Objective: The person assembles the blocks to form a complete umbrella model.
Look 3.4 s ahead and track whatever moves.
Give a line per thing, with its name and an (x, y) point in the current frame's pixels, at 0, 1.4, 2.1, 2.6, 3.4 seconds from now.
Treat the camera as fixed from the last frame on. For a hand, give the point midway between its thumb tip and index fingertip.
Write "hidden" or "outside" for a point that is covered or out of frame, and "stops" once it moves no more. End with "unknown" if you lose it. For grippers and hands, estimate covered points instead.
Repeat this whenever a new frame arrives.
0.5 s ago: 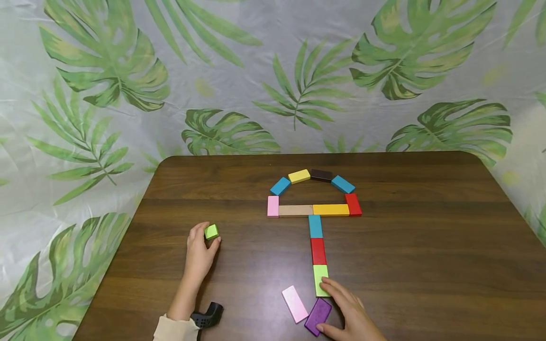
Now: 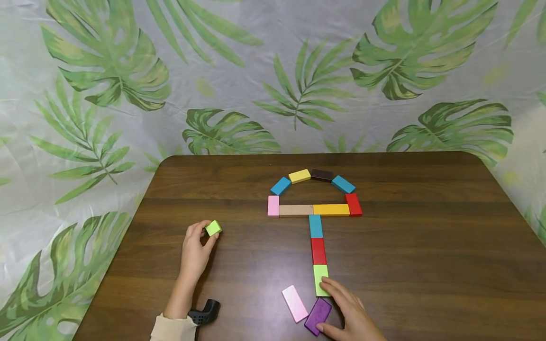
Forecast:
small lime green cube block: (213, 228) (268, 246) (279, 268) (282, 273) (287, 277)
left hand: (219, 229) (273, 246) (284, 267) (288, 272) (292, 274)

